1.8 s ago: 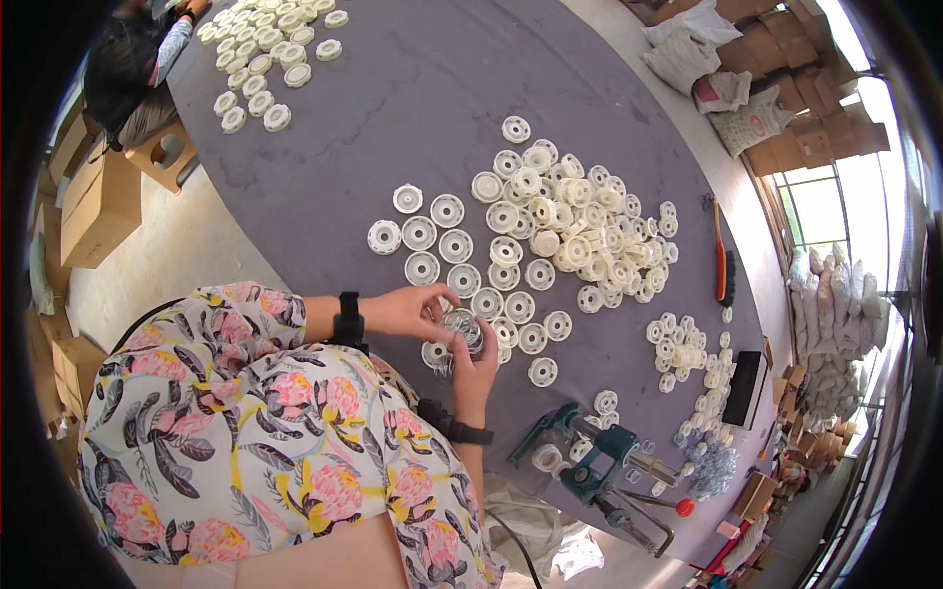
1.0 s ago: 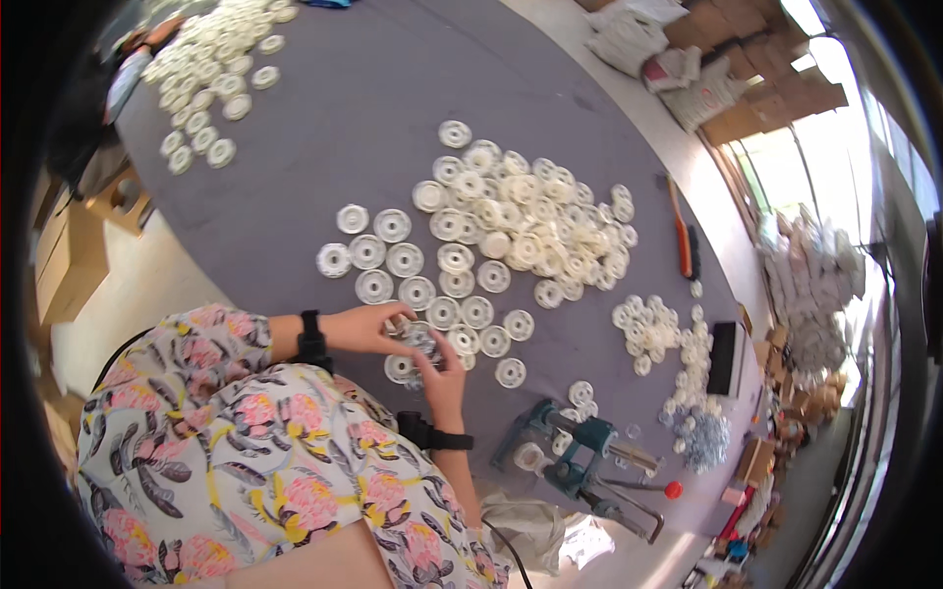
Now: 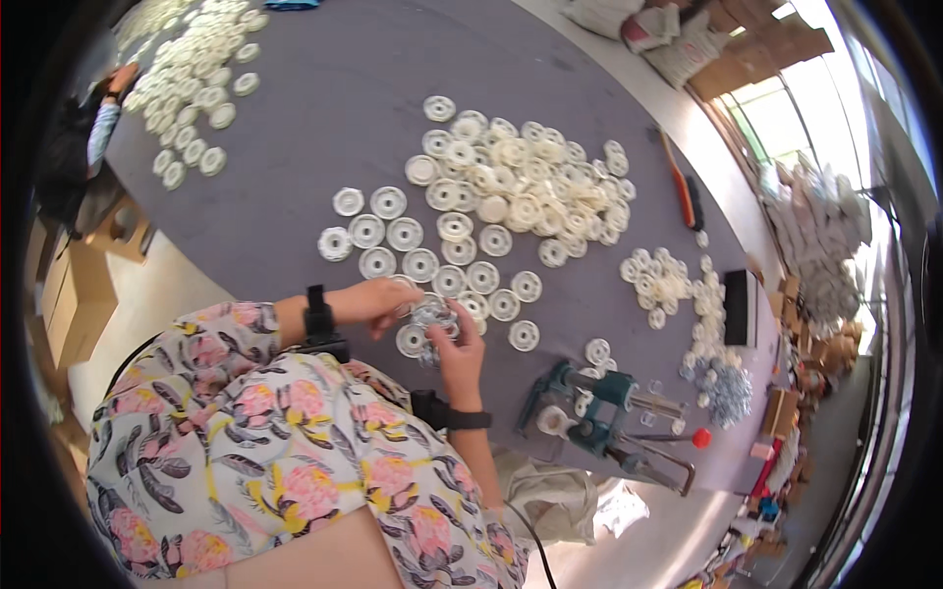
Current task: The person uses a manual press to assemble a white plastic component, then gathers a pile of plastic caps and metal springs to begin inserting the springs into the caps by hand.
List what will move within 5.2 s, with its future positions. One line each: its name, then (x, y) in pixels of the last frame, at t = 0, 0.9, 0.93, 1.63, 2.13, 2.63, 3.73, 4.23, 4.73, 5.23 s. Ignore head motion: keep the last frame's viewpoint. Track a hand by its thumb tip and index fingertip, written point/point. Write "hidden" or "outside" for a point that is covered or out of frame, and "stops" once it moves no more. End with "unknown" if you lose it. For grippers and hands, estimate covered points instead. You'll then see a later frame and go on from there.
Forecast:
bunch of metal springs: (435, 320) (429, 313) (429, 312) (405, 333) (418, 339) (441, 324) (422, 315) (446, 329) (463, 356) (445, 353)
metal coil spring: hidden hidden hidden hidden hidden hidden (395, 302) (365, 259) stops
metal coil spring: hidden hidden hidden hidden hidden hidden hidden hidden (426, 305) (348, 227)
left hand: (418, 288)/(394, 317) (412, 293)/(410, 306) (412, 293)/(414, 298) (405, 298)/(391, 326) (409, 296)/(404, 313) (374, 267)/(360, 251) (414, 299)/(406, 310) (375, 270)/(371, 256) (410, 330)/(424, 319) (350, 241)/(350, 228)
right hand: (431, 326)/(446, 299) (420, 328)/(440, 296) (422, 328)/(442, 296) (400, 342)/(403, 309) (424, 339)/(426, 313) (428, 327)/(450, 302) (421, 322)/(434, 301) (447, 319)/(460, 302) (482, 342)/(480, 334) (462, 333)/(460, 326)

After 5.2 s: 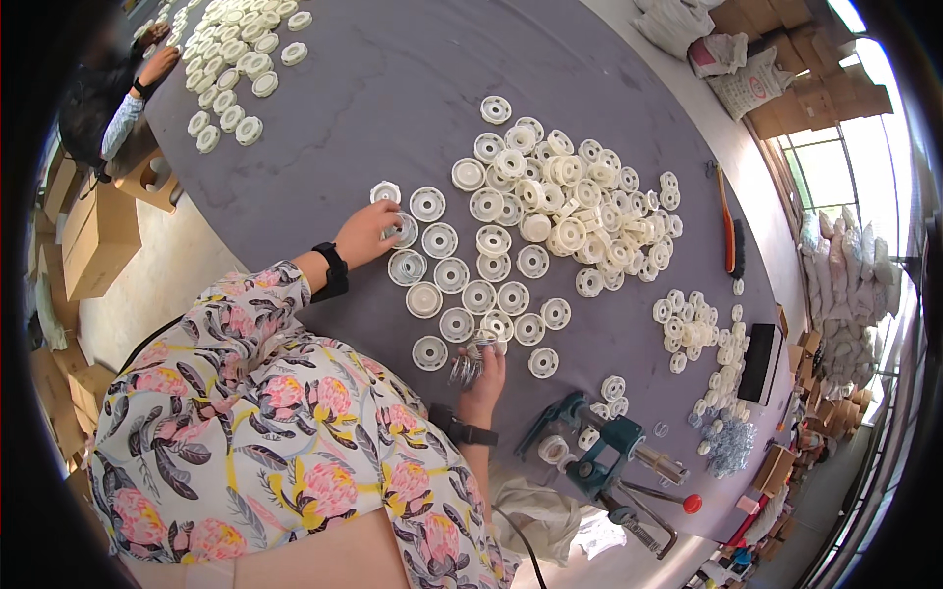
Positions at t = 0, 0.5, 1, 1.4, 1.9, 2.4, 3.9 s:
bunch of metal springs: (469, 364) (452, 347) (451, 358) (459, 364) (461, 363) (465, 362) (473, 351)
left hand: (395, 239)/(397, 225) (448, 334)/(473, 309) (448, 271)/(442, 265) (442, 327)/(464, 313) (455, 316)/(470, 302) (469, 331)/(492, 310) (391, 217)/(398, 192)
right hand: (489, 347)/(488, 340) (466, 331)/(457, 316) (466, 329)/(459, 324) (483, 341)/(471, 334) (483, 332)/(469, 324) (500, 331)/(471, 325) (475, 338)/(486, 322)

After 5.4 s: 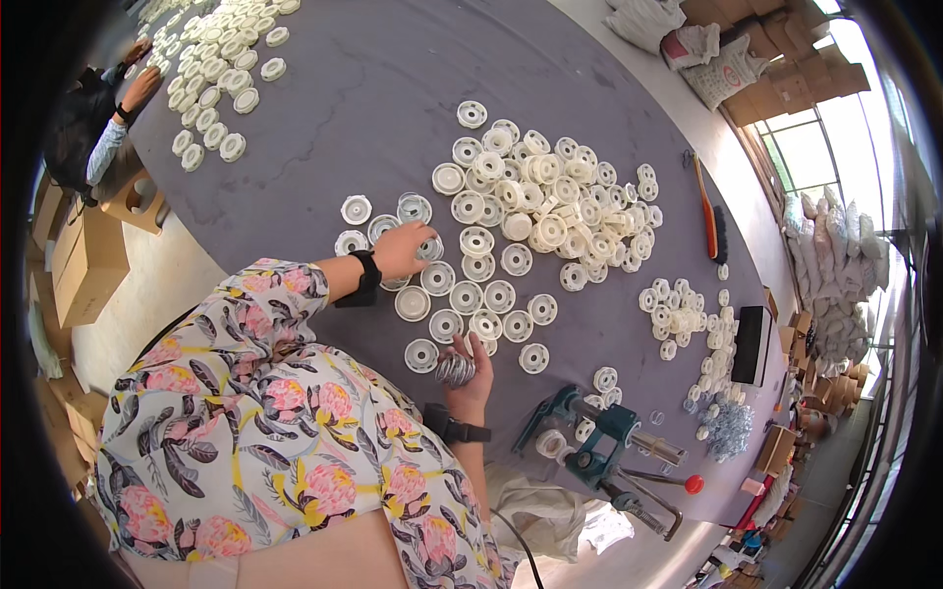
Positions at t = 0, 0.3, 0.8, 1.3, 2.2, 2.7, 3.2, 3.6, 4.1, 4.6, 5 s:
bunch of metal springs: (455, 368) (458, 350) (450, 347) (447, 334) (428, 329) (519, 346) (487, 384) (486, 374) (483, 386) (478, 376) (479, 378)
metal coil spring: hidden hidden hidden hidden hidden (460, 370) (382, 241) (366, 259) (389, 274) (340, 246) (341, 246)
left hand: (425, 265)/(435, 241) (441, 308)/(456, 279) (441, 362)/(460, 332) (436, 347)/(458, 319) (419, 335)/(419, 318) (453, 309)/(431, 335) (392, 246)/(384, 228) (376, 272)/(370, 246) (394, 283)/(391, 257) (344, 235)/(349, 228) (363, 279)/(358, 241)
right hand: (479, 346)/(470, 332) (477, 344)/(464, 333) (476, 341)/(462, 339) (464, 336)/(460, 328) (451, 322)/(439, 312) (517, 342)/(524, 336) (513, 385)/(492, 374) (511, 374)/(490, 363) (507, 387)/(487, 375) (500, 373)/(478, 364) (502, 378)/(480, 369)

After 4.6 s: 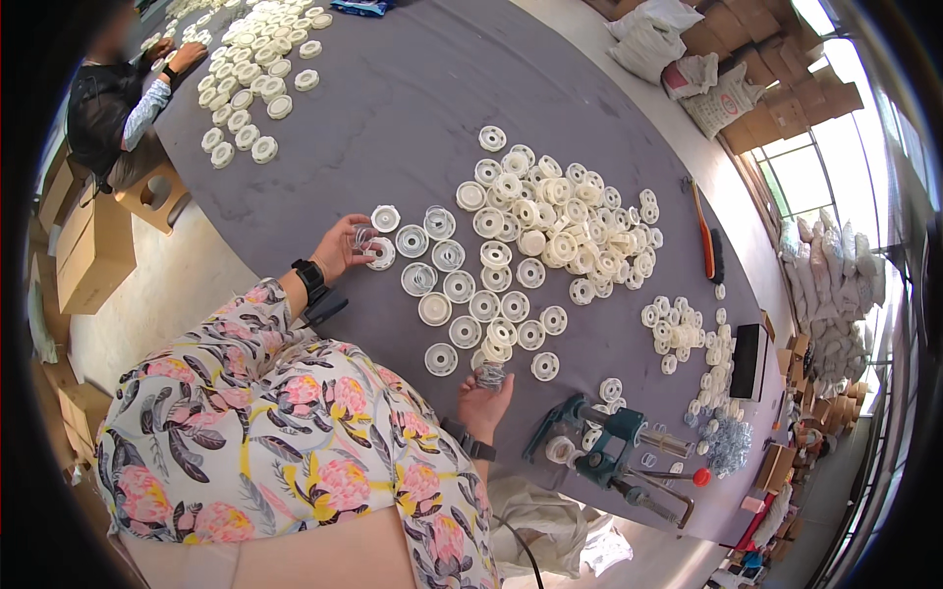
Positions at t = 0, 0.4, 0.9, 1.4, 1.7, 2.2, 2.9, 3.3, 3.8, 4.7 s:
bunch of metal springs: (489, 375) (490, 378) (490, 380) (485, 375) (458, 347) (497, 353) (472, 355) (471, 356) (477, 356) (467, 359)
left hand: (364, 231)/(367, 225) (378, 278)/(374, 240) (358, 243)/(351, 241) (379, 252)/(377, 226) (439, 348)/(461, 327) (445, 331)/(444, 334) (463, 372)/(483, 348) (457, 363)/(474, 346) (460, 361)/(488, 341) (455, 367)/(483, 348)
right hand: (511, 373)/(490, 363) (513, 378)/(491, 369) (512, 378)/(489, 370) (507, 377)/(486, 368) (471, 350)/(464, 338) (487, 355)/(505, 342) (481, 364)/(479, 354) (472, 365)/(476, 351) (489, 367)/(484, 358) (485, 364)/(474, 353)

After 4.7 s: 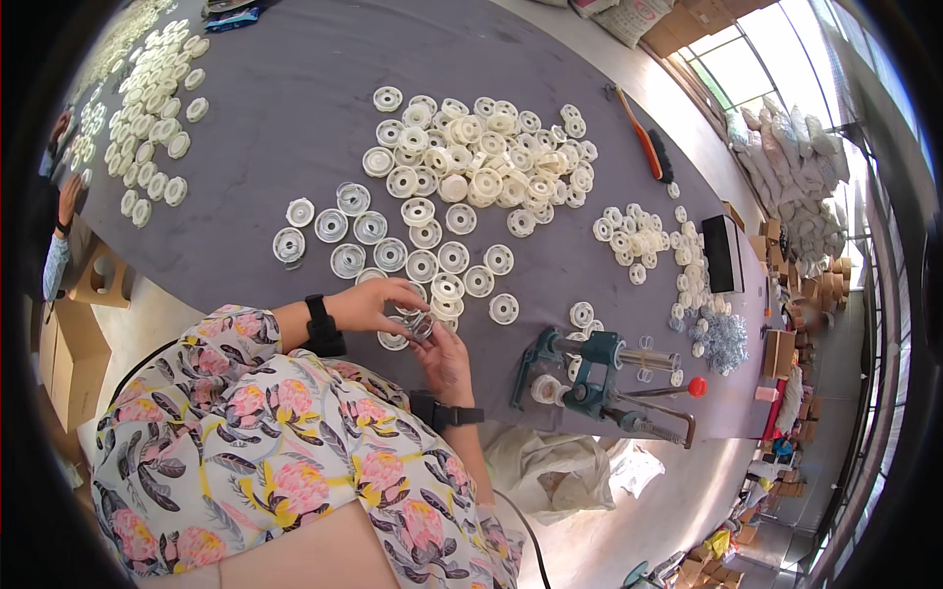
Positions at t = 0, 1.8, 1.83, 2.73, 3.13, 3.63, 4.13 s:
left hand: (406, 335)/(427, 309) (418, 291)/(422, 263) (419, 288)/(424, 260) (387, 301)/(384, 295) (366, 368)/(371, 362) (336, 358)/(373, 335) (419, 211)/(427, 196)
right hand: (438, 323)/(425, 315) (446, 339)/(453, 329) (449, 341)/(454, 332) (455, 363)/(454, 357) (443, 423)/(439, 420) (429, 432)/(429, 423) (389, 537)/(389, 528)

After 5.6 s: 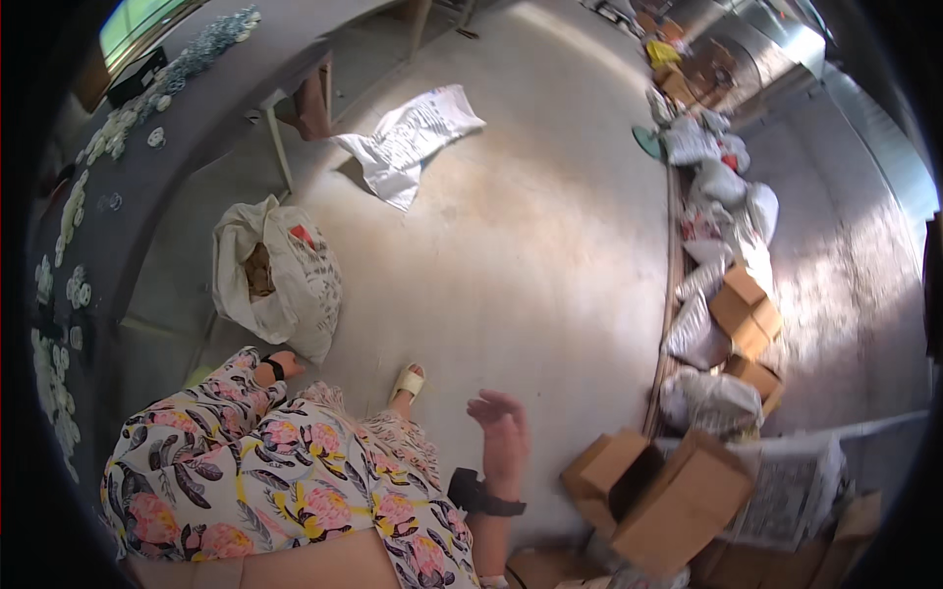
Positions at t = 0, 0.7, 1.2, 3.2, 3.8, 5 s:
handful of metal springs: hidden hidden hidden (183, 94) (188, 121) (136, 227)
left hand: (304, 369)/(292, 366) (293, 371)/(286, 377) (315, 339)/(309, 347) (164, 78)/(158, 102) (173, 144)/(172, 167) (235, 363)/(244, 377)
right hand: (501, 413)/(492, 403) (429, 176)/(432, 156) outside (178, 102)/(185, 89) (190, 120)/(197, 113) (126, 233)/(146, 265)

